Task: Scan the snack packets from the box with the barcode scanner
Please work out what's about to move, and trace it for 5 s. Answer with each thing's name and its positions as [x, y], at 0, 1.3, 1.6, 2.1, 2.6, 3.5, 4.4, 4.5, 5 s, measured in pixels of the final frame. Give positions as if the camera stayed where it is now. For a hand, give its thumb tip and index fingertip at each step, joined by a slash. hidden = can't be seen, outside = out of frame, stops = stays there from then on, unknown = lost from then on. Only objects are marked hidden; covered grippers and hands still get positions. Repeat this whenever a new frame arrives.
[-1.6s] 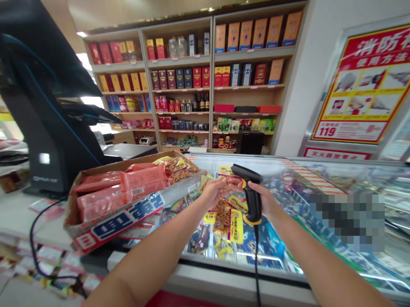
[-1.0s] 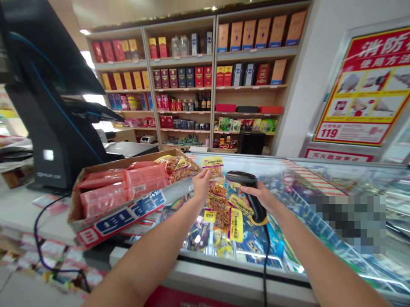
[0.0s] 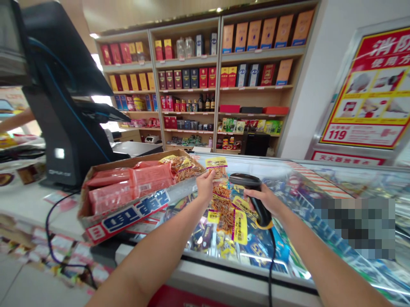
black and yellow barcode scanner: [255, 195] [245, 182] [251, 187] [248, 191] [253, 185] [247, 192] [246, 192] [242, 192] [221, 173]
yellow snack packet: hidden [218, 192] [223, 192] [224, 187] [229, 181] [210, 168] [212, 164] [209, 162] [169, 154]
left hand: [218, 169]/[217, 174] [219, 179]/[213, 181] [221, 193]/[215, 182] [218, 184]/[214, 185] [217, 178]/[218, 178] [212, 169]/[210, 168] [212, 169]/[210, 169] [209, 166]/[207, 166] [176, 150]/[171, 152]
right hand: [243, 191]/[246, 195] [237, 174]/[236, 180] [244, 180]/[243, 185] [239, 183]/[239, 188] [247, 176]/[243, 181] [237, 185]/[239, 191] [235, 186]/[234, 188] [231, 184]/[231, 187] [212, 167]/[212, 172]

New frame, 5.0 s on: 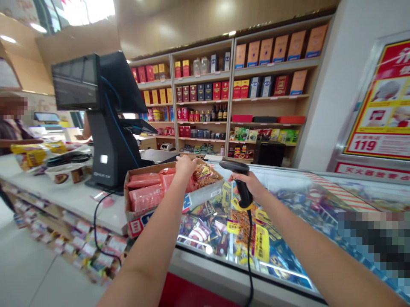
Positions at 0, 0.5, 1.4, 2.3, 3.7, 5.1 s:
black and yellow barcode scanner: [241, 181] [272, 196] [271, 202] [272, 206] [272, 207] [276, 193]
yellow snack packet: [244, 202] [244, 202] [251, 194] [236, 179] [236, 179] hidden
left hand: [197, 159]/[192, 160] [243, 201]/[237, 197] [244, 192]/[238, 190] [235, 183]/[233, 183] [235, 185]/[234, 185] [263, 213]/[259, 207]
right hand: [232, 175]/[232, 180] [262, 187]/[261, 193] [266, 191]/[263, 196] [261, 199]/[261, 202] [260, 199]/[259, 202] [268, 184]/[267, 191]

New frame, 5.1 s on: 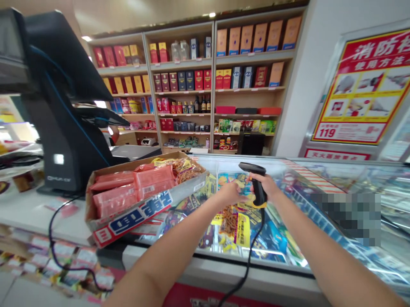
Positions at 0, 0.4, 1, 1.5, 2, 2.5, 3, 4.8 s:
black and yellow barcode scanner: [256, 182] [259, 187] [257, 193] [251, 196] [255, 192] [255, 193] [254, 197] [205, 167]
yellow snack packet: [243, 197] [240, 190] [221, 175] [230, 189] [232, 181] [216, 177] [215, 175] hidden
left hand: [245, 201]/[241, 196] [235, 198]/[232, 190] [217, 174]/[214, 175] [234, 184]/[231, 188] [224, 172]/[232, 180] [213, 170]/[212, 177] [209, 170]/[210, 178] [161, 148]/[151, 142]
right hand: [248, 174]/[248, 180] [251, 179]/[251, 184] [247, 185]/[246, 191] [246, 189]/[243, 194] [248, 184]/[245, 187] [244, 187]/[243, 191] [242, 193]/[245, 197] [195, 159]/[196, 162]

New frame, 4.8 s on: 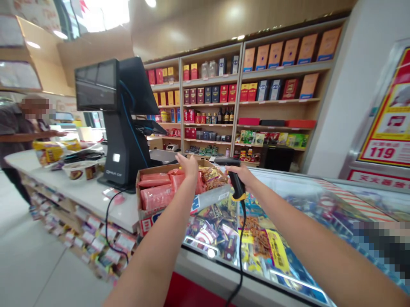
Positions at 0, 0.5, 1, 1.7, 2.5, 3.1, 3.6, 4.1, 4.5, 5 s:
black and yellow barcode scanner: [234, 177] [288, 193] [291, 203] [285, 209] [283, 212] [273, 204] [246, 184] [274, 203] [277, 207] [277, 207]
yellow snack packet: [269, 246] [270, 247] [252, 207] [243, 189] [237, 183] [231, 169] [202, 164] hidden hidden hidden
yellow snack packet: [249, 223] [249, 223] [249, 223] [249, 223] [249, 223] [249, 223] [249, 223] [241, 208] [247, 210] [244, 188]
left hand: [193, 155]/[185, 149] [278, 268]/[282, 239] [253, 210]/[247, 198] [245, 190]/[241, 188] [238, 183]/[235, 183] [232, 173]/[229, 171] [204, 161]/[198, 154] [242, 208]/[241, 201] [239, 221]/[247, 205] [239, 193]/[237, 198]
right hand: [224, 168]/[226, 171] [278, 182]/[277, 189] [282, 192]/[281, 198] [274, 198]/[273, 203] [271, 205]/[273, 209] [263, 195]/[261, 199] [237, 177]/[236, 181] [265, 193]/[265, 198] [269, 197]/[268, 202] [268, 198]/[266, 203]

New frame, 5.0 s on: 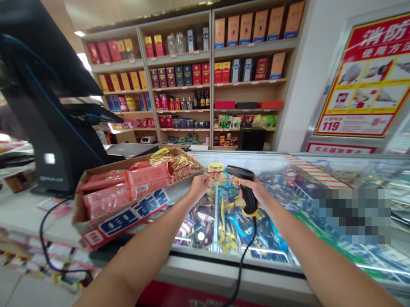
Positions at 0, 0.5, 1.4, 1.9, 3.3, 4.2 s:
black and yellow barcode scanner: [246, 188] [245, 191] [245, 192] [246, 193] [201, 166] [245, 200]
open cardboard snack box: [137, 197] [137, 197] [137, 197] [137, 197] [137, 197] [143, 180]
yellow snack packet: [215, 173] [221, 179] [208, 170] [207, 169] [172, 156] hidden
red snack packet: [150, 180] [150, 180] [150, 180] [150, 180] [150, 180] [161, 172]
left hand: [213, 179]/[210, 184] [221, 179]/[218, 178] [210, 171]/[209, 174] [210, 170]/[207, 174] [172, 141]/[168, 145] [173, 183]/[173, 183]
right hand: [237, 180]/[237, 185] [238, 185]/[233, 184] [234, 188]/[236, 191] [234, 189]/[237, 191] [191, 157]/[188, 161] [240, 189]/[236, 194]

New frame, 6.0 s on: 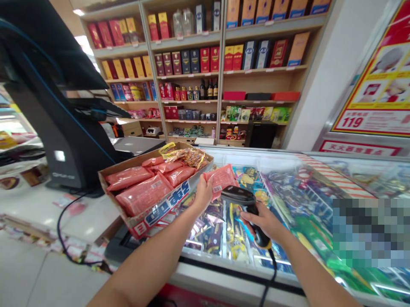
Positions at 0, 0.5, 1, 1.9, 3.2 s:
black and yellow barcode scanner: [250, 211] [256, 207] [305, 183] [247, 204] [258, 220]
red snack packet: [220, 181] hidden hidden [273, 184] [273, 184]
red snack packet: [144, 194] [144, 194] [144, 194] [145, 190] [207, 187]
right hand: [239, 213]/[242, 215] [246, 201]/[250, 210] [298, 176]/[295, 182] [236, 200]/[236, 202] [243, 217]/[250, 230]

